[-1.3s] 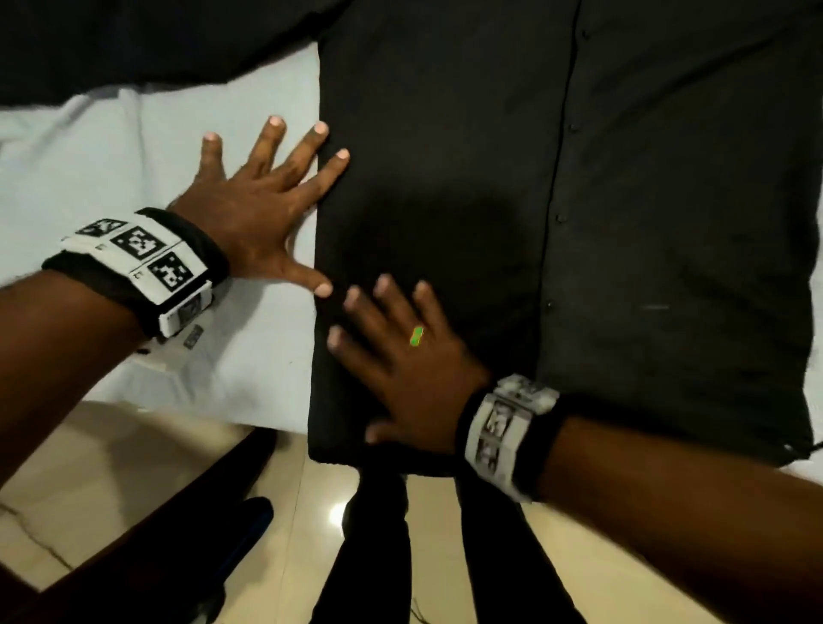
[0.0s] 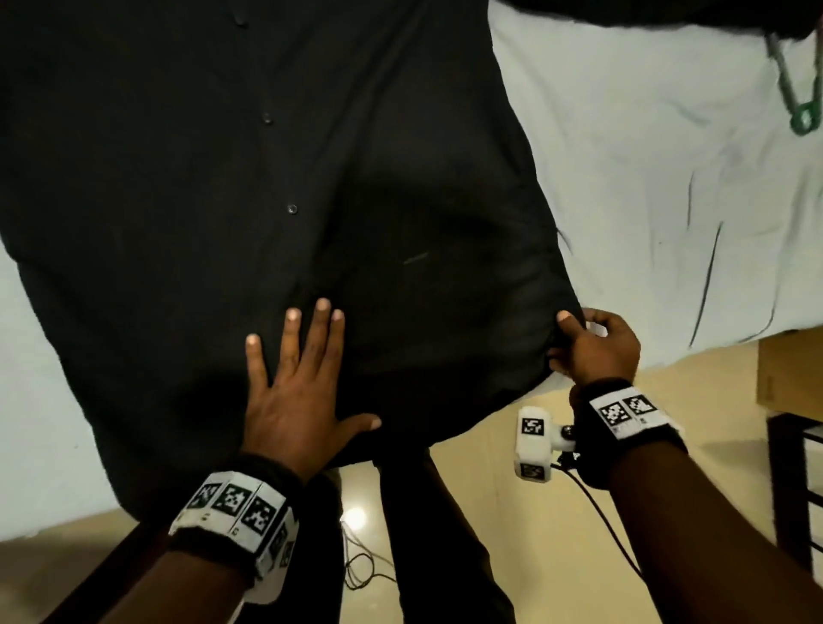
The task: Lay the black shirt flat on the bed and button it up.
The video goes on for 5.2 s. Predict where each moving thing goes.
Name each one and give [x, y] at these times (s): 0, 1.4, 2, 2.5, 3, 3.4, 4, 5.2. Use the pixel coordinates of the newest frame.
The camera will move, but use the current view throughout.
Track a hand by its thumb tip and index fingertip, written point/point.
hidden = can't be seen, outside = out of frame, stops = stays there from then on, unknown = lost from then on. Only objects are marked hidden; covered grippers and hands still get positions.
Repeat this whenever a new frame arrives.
black long-sleeved button-up shirt: [289, 180] [270, 122] [270, 122] [270, 122] [378, 28] [330, 94] [279, 163] [371, 98]
left hand: [383, 419]/[331, 312] [343, 283]/[309, 176] [340, 264]/[290, 135] [322, 264]/[291, 193] outside unknown
right hand: [562, 314]/[574, 319] [407, 256]/[426, 200] [399, 152]/[415, 86] [353, 64]/outside outside unknown

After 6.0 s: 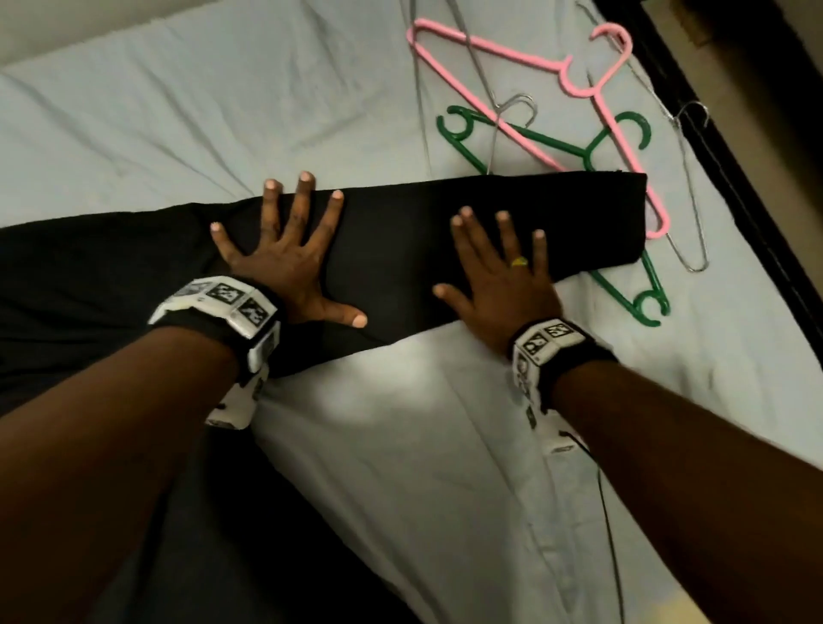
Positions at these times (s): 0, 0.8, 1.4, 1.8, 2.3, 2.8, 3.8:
black long-sleeved button-up shirt: [167, 476] [167, 476] [44, 613] outside [59, 616] outside outside
left hand: [373, 323]/[339, 196] outside outside outside outside/[90, 594] outside outside/[29, 507]
right hand: [440, 286]/[459, 225] [374, 526]/[402, 535] outside outside outside [183, 612]/[188, 532] outside

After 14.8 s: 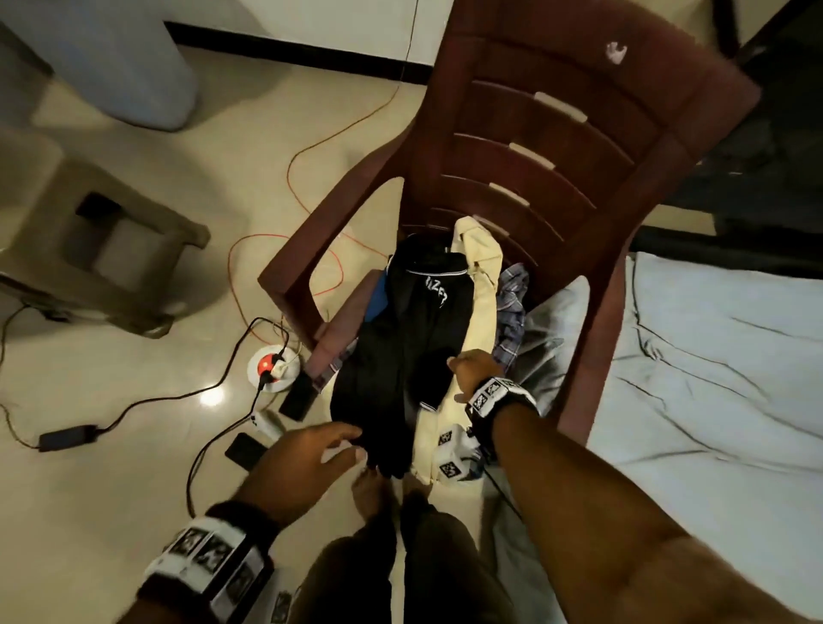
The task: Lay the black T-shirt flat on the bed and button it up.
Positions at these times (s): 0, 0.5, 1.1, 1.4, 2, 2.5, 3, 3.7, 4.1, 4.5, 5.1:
black polo T-shirt with white trim: [401, 354] [407, 348] [435, 361] [588, 475] outside hidden hidden outside hidden hidden hidden
left hand: [365, 451]/[370, 435] [348, 422]/[350, 407] [374, 332]/[376, 248] [463, 397]/[476, 366] unknown
right hand: [445, 360]/[450, 366] [454, 351]/[455, 355] [553, 305]/[553, 331] unknown

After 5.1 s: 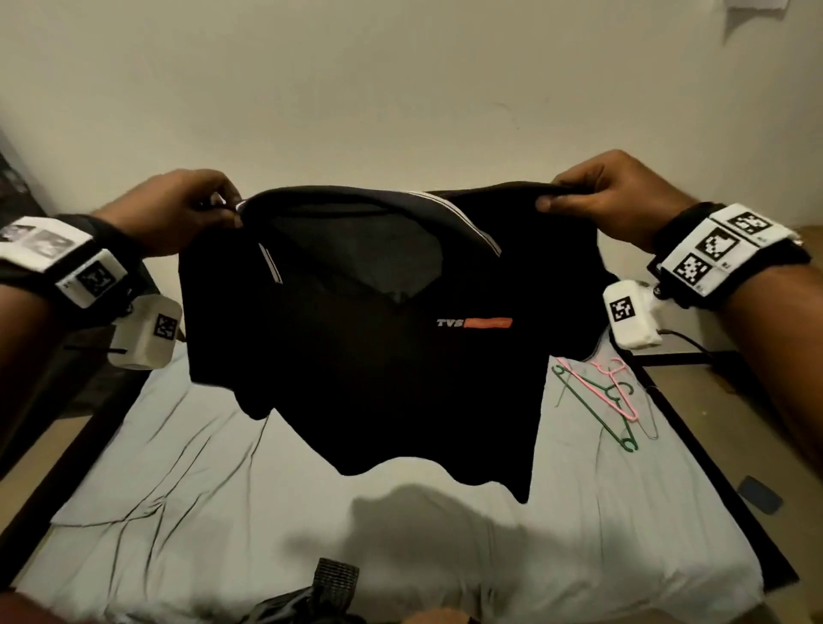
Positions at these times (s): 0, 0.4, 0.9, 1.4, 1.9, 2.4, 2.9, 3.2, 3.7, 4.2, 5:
black polo T-shirt with white trim: [392, 341] [434, 343] [463, 379] [466, 405] [452, 448] [445, 514] [438, 617] [456, 603] [434, 464] [417, 440] [427, 486]
left hand: [230, 219]/[236, 213] [235, 275]/[225, 281] [265, 277]/[257, 283] [242, 336]/[237, 319] [237, 384]/[230, 403] [199, 446]/[185, 434] [149, 594]/[161, 597] [176, 609]/[178, 612] [255, 428]/[260, 427] [323, 381]/[317, 390] [309, 403]/[303, 404]
right hand: [537, 205]/[543, 218] [566, 205]/[568, 199] [609, 261]/[615, 252] [625, 292]/[622, 288] [617, 341]/[629, 360] [630, 385]/[622, 389] [654, 525]/[655, 544] [629, 529]/[646, 544] [549, 388]/[547, 387] [492, 366]/[504, 378] unknown

